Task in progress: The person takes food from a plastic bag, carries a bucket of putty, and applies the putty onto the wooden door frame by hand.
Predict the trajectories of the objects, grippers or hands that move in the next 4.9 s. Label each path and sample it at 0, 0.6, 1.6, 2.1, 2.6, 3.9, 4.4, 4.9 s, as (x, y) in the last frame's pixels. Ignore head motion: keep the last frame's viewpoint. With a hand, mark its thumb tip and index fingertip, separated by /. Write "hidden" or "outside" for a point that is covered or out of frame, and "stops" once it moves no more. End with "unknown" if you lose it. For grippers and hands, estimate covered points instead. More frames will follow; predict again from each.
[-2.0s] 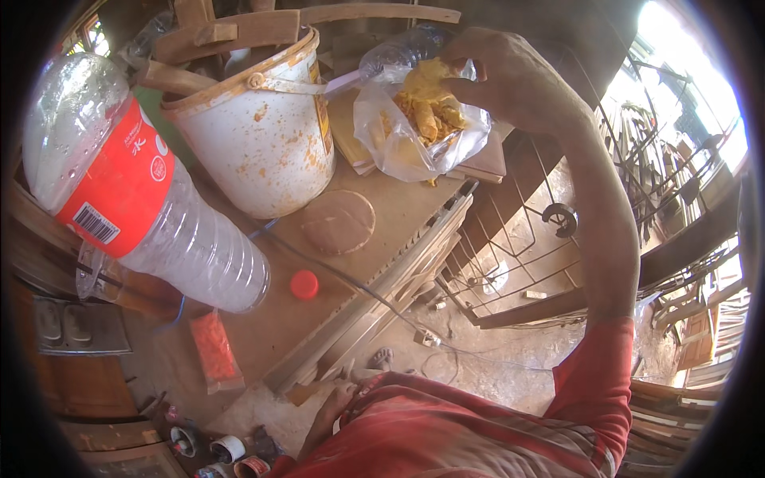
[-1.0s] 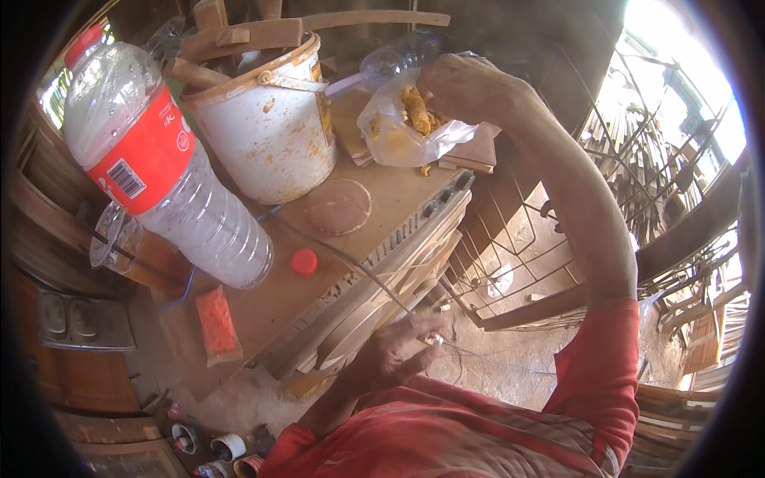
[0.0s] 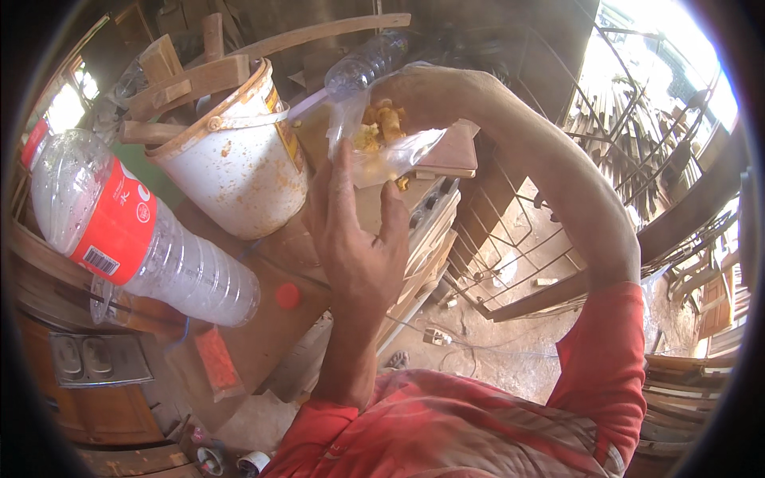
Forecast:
clear plastic food bag: (382, 134) (376, 129) (391, 127) (394, 123) (392, 123) (389, 128) (390, 116) (379, 108)
handful of yellow fried snack pieces: (385, 122) (375, 117) (375, 128) (374, 122) (377, 120) (380, 131) (389, 112) (408, 74)
left hand: (390, 191)/(346, 138) (388, 192)/(342, 138) (388, 197)/(346, 135) (391, 191)/(352, 130) (390, 189)/(352, 130) (376, 198)/(346, 140) (398, 175)/(345, 115) (376, 130)/(333, 91)
right hand: (400, 124)/(372, 112) (386, 119)/(367, 98) (388, 124)/(365, 119) (382, 127)/(368, 118) (397, 135)/(371, 109) (377, 125)/(372, 112) (390, 124)/(374, 118) (413, 82)/(390, 66)

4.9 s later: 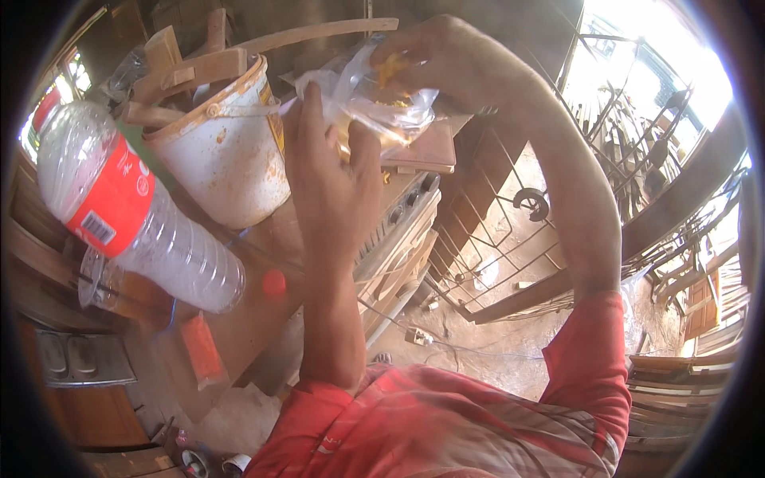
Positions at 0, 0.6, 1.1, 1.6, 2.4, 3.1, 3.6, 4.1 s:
clear plastic food bag: (365, 105) (348, 117) (348, 117) (348, 117) hidden hidden hidden hidden
handful of yellow fried snack pieces: (392, 72) (509, 142) (510, 303) (549, 357) (586, 413) (623, 351) (633, 329) (668, 302)
left hand: (361, 124)/(323, 87) (391, 241)/(344, 185) (484, 265)/(521, 266) (551, 332)/(577, 332) (597, 399)/(607, 409) (628, 341)/(633, 350) (636, 318)/(638, 325) (669, 297)/(670, 303)
right hand: (397, 81)/(377, 66) (514, 155)/(498, 132) (508, 311)/(498, 293) (571, 360)/(571, 346) (640, 452)/(648, 447) (677, 372)/(678, 372) (675, 326)/(673, 326) (604, 381)/(601, 386)

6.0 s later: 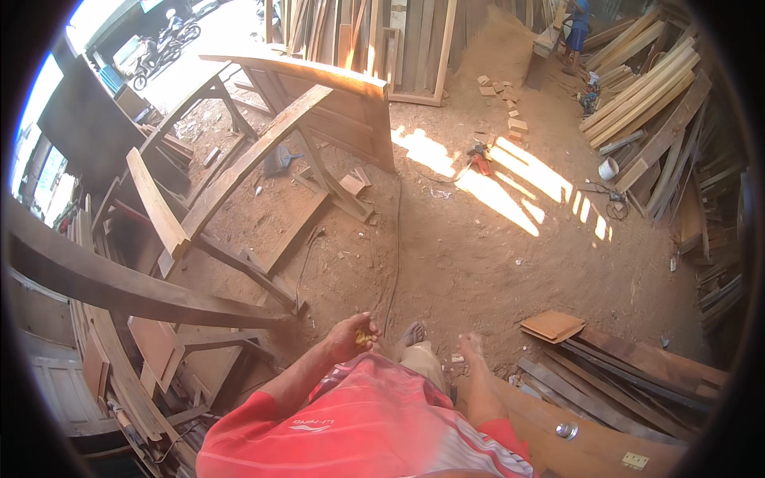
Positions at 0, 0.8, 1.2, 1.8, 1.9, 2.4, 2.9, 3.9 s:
handful of yellow fried snack pieces: (363, 339) (392, 141) (392, 97) (361, 40) (359, 36) (317, 29) (283, 26) (243, 33)
left hand: (358, 313)/(365, 327) (389, 127)/(398, 133) (386, 88)/(394, 91) (347, 39)/(355, 37) (345, 35)/(353, 34) (310, 26)/(315, 27) (275, 27)/(280, 28) (233, 36)/(238, 35)
right hand: (451, 333)/(451, 337) (483, 223)/(486, 228) (468, 142)/(469, 152) (373, 33)/(369, 40) (364, 31)/(360, 40) (321, 30)/(318, 35) (286, 29)/(283, 34) (245, 34)/(243, 39)

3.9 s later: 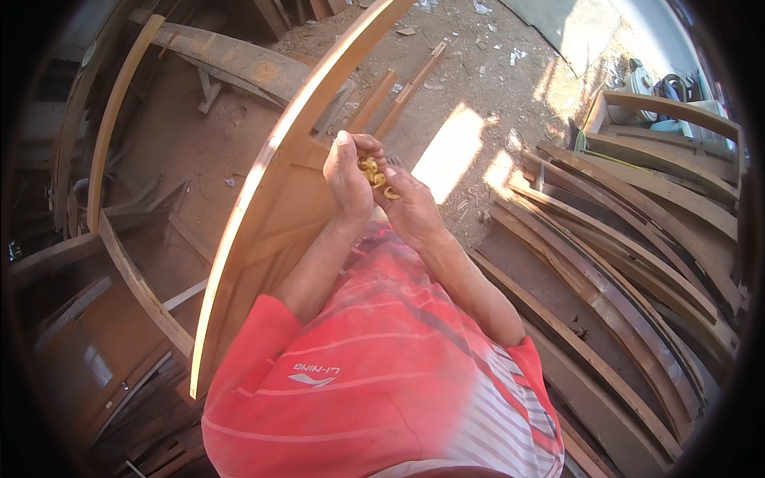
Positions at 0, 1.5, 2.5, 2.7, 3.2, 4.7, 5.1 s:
handful of yellow fried snack pieces: (373, 173) (470, 93) (412, 211) (396, 238) (398, 296) (429, 239) (412, 229)
left hand: (342, 137)/(369, 146) (453, 66)/(468, 77) (379, 206)/(398, 199) (363, 241)/(378, 229) (370, 315)/(378, 297) (398, 236)/(413, 230) (388, 213)/(401, 215)

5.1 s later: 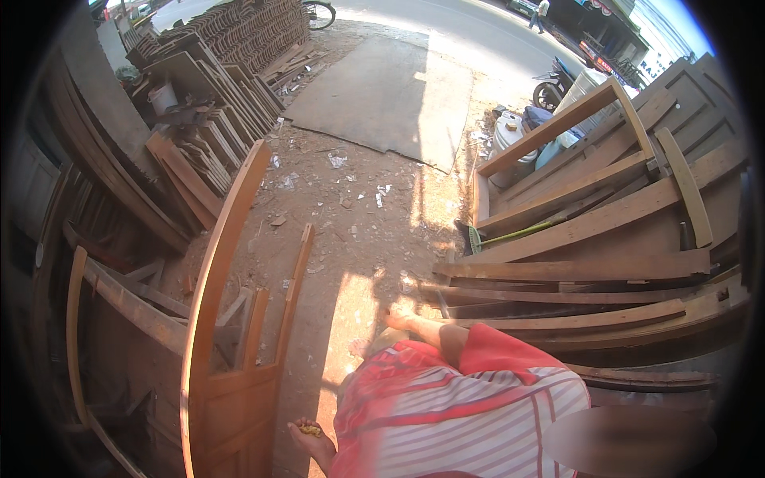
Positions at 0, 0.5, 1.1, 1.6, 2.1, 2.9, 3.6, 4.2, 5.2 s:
handful of yellow fried snack pieces: (311, 429) (302, 443) (325, 462) (351, 459) (347, 446) (334, 454) (322, 457) stops
left hand: (286, 425)/(298, 422) (282, 440)/(292, 439) (304, 465)/(314, 459) (328, 465)/(335, 458) (327, 452)/(335, 444) (314, 459)/(322, 452) (304, 462)/(309, 454) (301, 458)/(307, 450) (301, 459)/(312, 454)
right hand: (387, 327)/(395, 327) (397, 341)/(399, 338) (387, 334)/(390, 331) (372, 329)/(377, 329) (374, 321)/(380, 321) (358, 324)/(366, 322) (351, 332)/(360, 330) (354, 333)/(363, 328) (362, 341)/(364, 335)

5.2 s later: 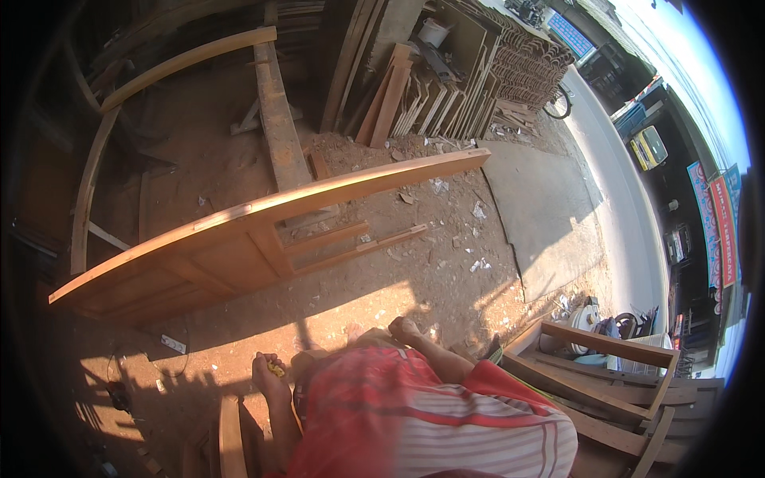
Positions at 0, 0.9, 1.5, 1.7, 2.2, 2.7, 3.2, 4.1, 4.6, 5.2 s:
handful of yellow fried snack pieces: (275, 368) (270, 349) (266, 342) (263, 342) (270, 344) (242, 368) (222, 392) (156, 400) (135, 416) (112, 415)
left hand: (257, 353)/(269, 360) (251, 332)/(260, 337) (249, 325)/(257, 329) (246, 326)/(255, 331) (251, 330)/(263, 332) (227, 362)/(238, 362) (204, 386)/(212, 385) (146, 397)/(154, 396) (130, 412)/(132, 412) (106, 414)/(108, 411)
right hand: (390, 333)/(393, 332) (389, 341)/(395, 336) (390, 338)/(393, 334) (389, 337)/(393, 334) (395, 333)/(401, 332) (373, 318)/(377, 317) (294, 318)/(300, 314) (99, 306)/(92, 299) (74, 302)/(63, 290) (73, 295)/(66, 293)

